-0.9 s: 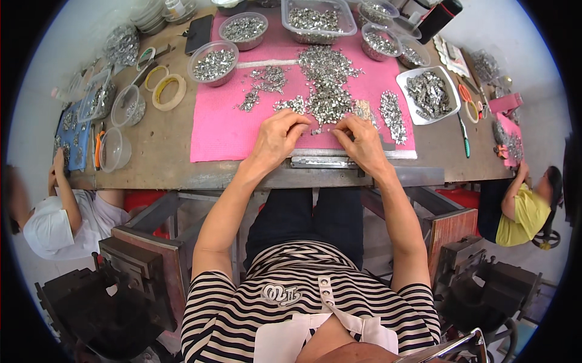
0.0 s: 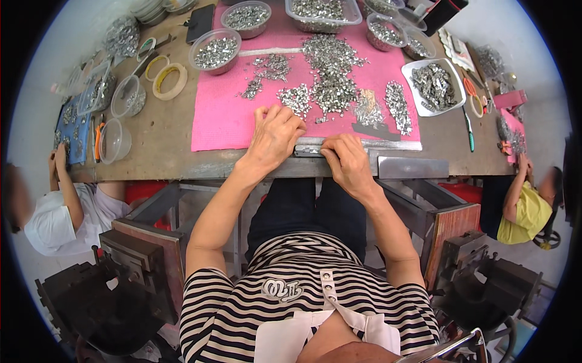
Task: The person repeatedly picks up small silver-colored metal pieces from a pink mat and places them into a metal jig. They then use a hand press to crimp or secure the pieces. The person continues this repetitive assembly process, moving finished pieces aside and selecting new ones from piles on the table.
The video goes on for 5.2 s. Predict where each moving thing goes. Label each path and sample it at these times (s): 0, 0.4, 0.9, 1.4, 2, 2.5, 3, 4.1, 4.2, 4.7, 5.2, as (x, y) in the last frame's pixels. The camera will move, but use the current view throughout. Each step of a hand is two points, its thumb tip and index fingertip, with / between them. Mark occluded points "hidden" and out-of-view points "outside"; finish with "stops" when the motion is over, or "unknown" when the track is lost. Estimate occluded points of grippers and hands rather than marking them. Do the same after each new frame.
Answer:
small silver metal piece: hidden hidden (319, 120) (319, 120) (319, 120) (318, 119) (321, 119) (330, 142) (332, 148) hidden hidden
small silver metal piece: hidden hidden (325, 119) (325, 119) (325, 119) (325, 119) (323, 120) (337, 139) (334, 148) hidden hidden
left hand: (301, 130)/(301, 128) (301, 131)/(300, 127) (312, 148)/(312, 144) (314, 154)/(314, 150) (317, 121)/(315, 116) (316, 121)/(312, 116) (314, 119)/(314, 116) (323, 145)/(323, 142) (325, 148)/(325, 144) (325, 154)/(325, 149) (312, 131)/(310, 125)
right hand: (324, 150)/(326, 148) (324, 152)/(325, 147) (333, 125)/(338, 123) (336, 125)/(339, 123) (328, 151)/(331, 148) (327, 153)/(329, 149) (327, 121)/(325, 116) (341, 142)/(343, 138) (338, 148)/(340, 144) (335, 152)/(338, 148) (335, 155)/(335, 151)

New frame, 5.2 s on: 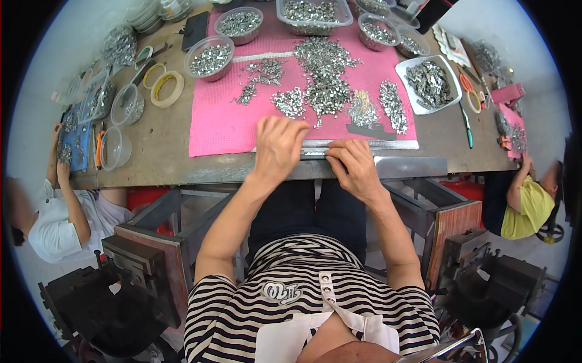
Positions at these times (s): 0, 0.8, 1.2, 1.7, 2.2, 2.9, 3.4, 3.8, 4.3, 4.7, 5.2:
small silver metal piece: (316, 126) (318, 127) (325, 137) (336, 150) (334, 151) hidden hidden hidden hidden hidden hidden
left hand: (307, 133)/(306, 128) (301, 122)/(298, 119) (300, 119)/(299, 117) (321, 144)/(322, 141) (326, 154)/(328, 149) (324, 160)/(324, 147) (325, 160)/(322, 152) stops
right hand: (330, 156)/(331, 152) (324, 130)/(325, 127) (319, 128)/(319, 125) (339, 153)/(341, 149) (338, 154)/(340, 150) (337, 153)/(338, 149) (340, 155)/(341, 150) (339, 155)/(339, 149) (335, 138)/(333, 133) (330, 128)/(331, 124) (343, 153)/(345, 149)

